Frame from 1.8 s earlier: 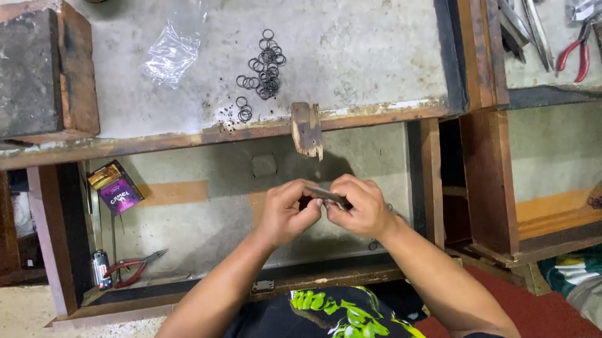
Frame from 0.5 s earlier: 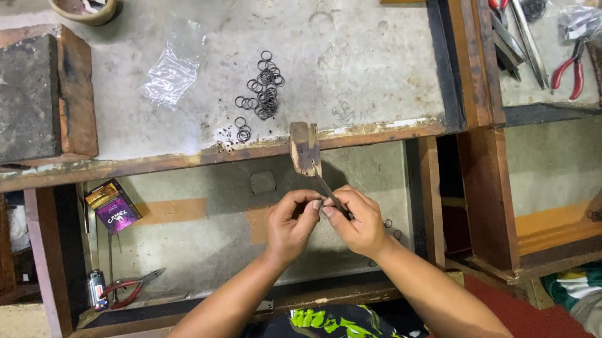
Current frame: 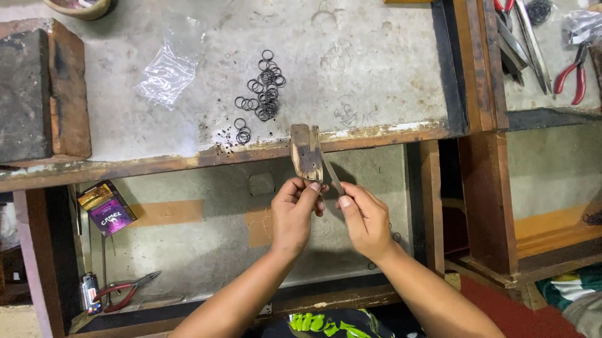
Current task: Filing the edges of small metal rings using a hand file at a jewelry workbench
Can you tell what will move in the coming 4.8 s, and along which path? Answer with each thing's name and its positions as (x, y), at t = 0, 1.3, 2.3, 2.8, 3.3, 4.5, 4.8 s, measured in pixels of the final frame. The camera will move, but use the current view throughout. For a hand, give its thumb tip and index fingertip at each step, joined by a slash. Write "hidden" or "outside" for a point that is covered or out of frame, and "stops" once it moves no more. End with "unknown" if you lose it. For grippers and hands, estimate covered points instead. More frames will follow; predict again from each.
steel hand file: (335, 180) (337, 176) (335, 177) (317, 180) (326, 180) stops
left hand: (315, 188)/(316, 192) (317, 185)/(320, 181) stops
right hand: (346, 195)/(333, 184) (344, 180)/(336, 173) (346, 179)/(335, 174) (331, 179)/(328, 175) (337, 179)/(337, 176) stops

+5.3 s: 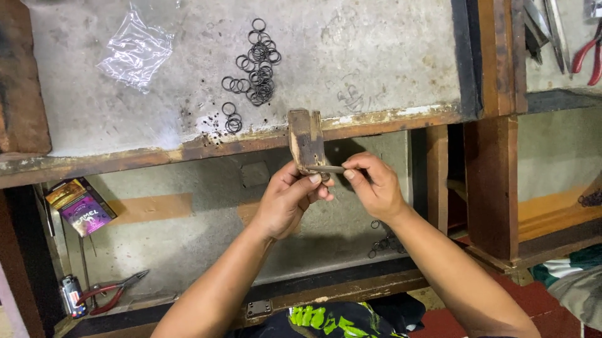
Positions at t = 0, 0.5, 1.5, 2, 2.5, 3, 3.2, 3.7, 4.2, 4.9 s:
steel hand file: (335, 170) (320, 173) (347, 175) (330, 172) (323, 172) (349, 174) (322, 172) (354, 175) (341, 175) (385, 219)
small dark metal ring: (325, 177) (324, 178) (325, 176) (325, 177) (325, 178) (325, 176) (325, 178) (325, 176) (325, 177) (364, 260)
left hand: (319, 177)/(322, 172) (320, 176)/(324, 170) (319, 177)/(322, 172) (319, 175)/(323, 170) (319, 177)/(324, 170) (319, 176)/(322, 172) (319, 177)/(321, 173) (320, 176)/(322, 171) (320, 176)/(322, 171) (359, 259)/(362, 260)
right hand: (347, 169)/(344, 164) (334, 168)/(329, 164) (358, 175)/(356, 170) (343, 168)/(340, 165) (339, 170)/(336, 165) (360, 174)/(358, 168) (338, 170)/(335, 166) (365, 176)/(363, 170) (353, 174)/(351, 170) (380, 228)/(375, 216)

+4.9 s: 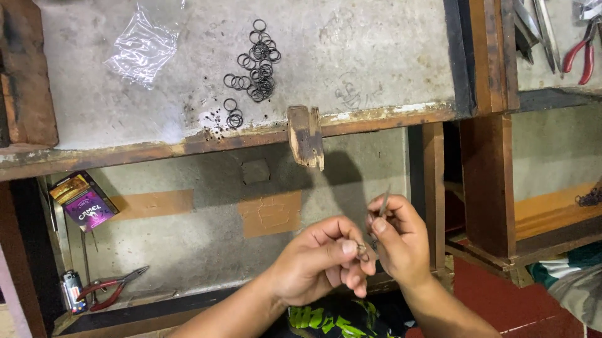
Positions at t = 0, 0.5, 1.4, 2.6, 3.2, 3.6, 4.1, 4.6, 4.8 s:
steel hand file: (382, 212) (389, 231) (374, 223) (319, 165) (335, 171) (319, 168) (339, 170) (335, 170) (346, 170)
small dark metal ring: (361, 250) (369, 265) (352, 230) (322, 173) stops
left hand: (356, 249)/(359, 251) (362, 263)/(368, 263) (343, 229)/(345, 226) (315, 174)/(313, 174) (316, 175)/(317, 172) stops
right hand: (376, 221)/(372, 210) (385, 245)/(372, 238) (358, 238)/(356, 236) (335, 161)/(328, 168) (349, 170)/(342, 175) (336, 165)/(328, 169) (351, 169)/(344, 173) (346, 169)/(341, 171) (358, 167)/(350, 172)

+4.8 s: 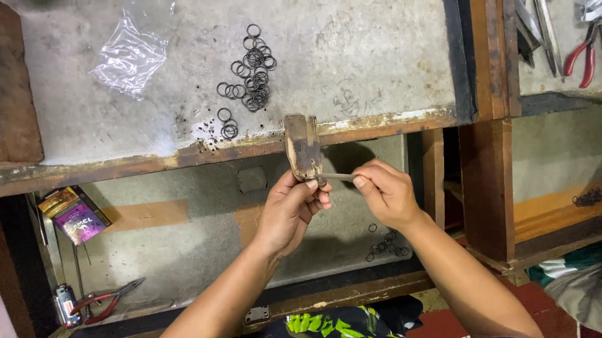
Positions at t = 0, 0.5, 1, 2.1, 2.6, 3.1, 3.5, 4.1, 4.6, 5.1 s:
steel hand file: (346, 177) (337, 174) (316, 178) (362, 175) (342, 184) (338, 188) (330, 184) (330, 172) stops
small dark metal ring: (321, 181) (321, 183) (321, 182) (321, 182) (324, 193) (325, 202) (321, 197) (319, 188) stops
left hand: (314, 184)/(318, 180) (315, 184)/(318, 180) (315, 184)/(318, 180) (314, 184)/(318, 181) (319, 192)/(322, 193) (325, 202)/(330, 198) (321, 201)/(323, 198) (319, 192)/(319, 193) (314, 183)/(315, 193) (318, 192)/(314, 192)
right hand: (358, 175)/(350, 179) (347, 174)/(341, 176) (333, 173)/(326, 175) (373, 175)/(364, 180) (333, 191)/(331, 182) (328, 196)/(325, 195) (326, 190)/(324, 193) (328, 181)/(323, 183) (319, 185)/(312, 188) (326, 183)/(321, 187)

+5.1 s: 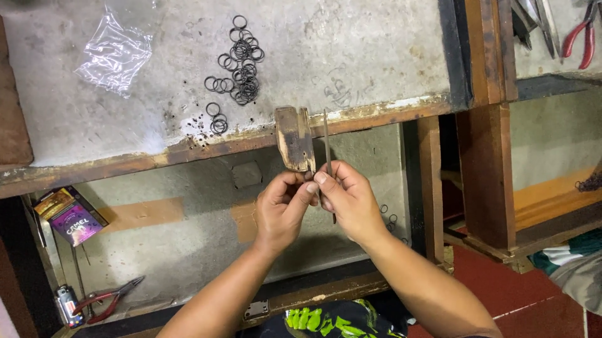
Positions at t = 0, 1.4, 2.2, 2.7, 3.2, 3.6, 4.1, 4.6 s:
steel hand file: (328, 161) (335, 179) (318, 164) (327, 180) (336, 179) (306, 161) (300, 162) (349, 186)
right hand: (321, 175)/(317, 180) (355, 203)/(342, 184) (339, 188)/(325, 170) (349, 201)/(333, 186) (354, 200)/(341, 183) (332, 177)/(313, 163) (330, 180)/(311, 169) (362, 205)/(355, 184)

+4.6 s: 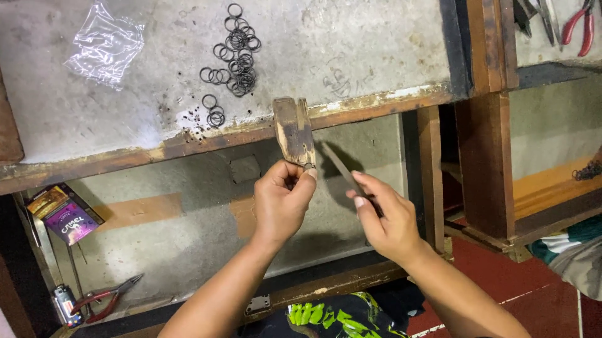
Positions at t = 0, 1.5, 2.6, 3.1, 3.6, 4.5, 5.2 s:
steel hand file: (348, 177) (311, 163) (307, 160) (305, 158) (305, 158) (345, 157) (359, 196)
small dark metal ring: (309, 167) (309, 169) (310, 168) (309, 167) (309, 167) (307, 167) (344, 221)
left hand: (307, 171)/(306, 182) (307, 171)/(304, 181) (307, 172)/(304, 180) (308, 171)/(304, 179) (308, 172)/(305, 181) (309, 174)/(304, 182) (341, 227)/(338, 230)
right hand: (361, 197)/(355, 175) (347, 181)/(328, 171) (344, 178)/(325, 169) (343, 177)/(323, 167) (343, 177)/(323, 167) (371, 184)/(361, 165) (343, 220)/(336, 205)

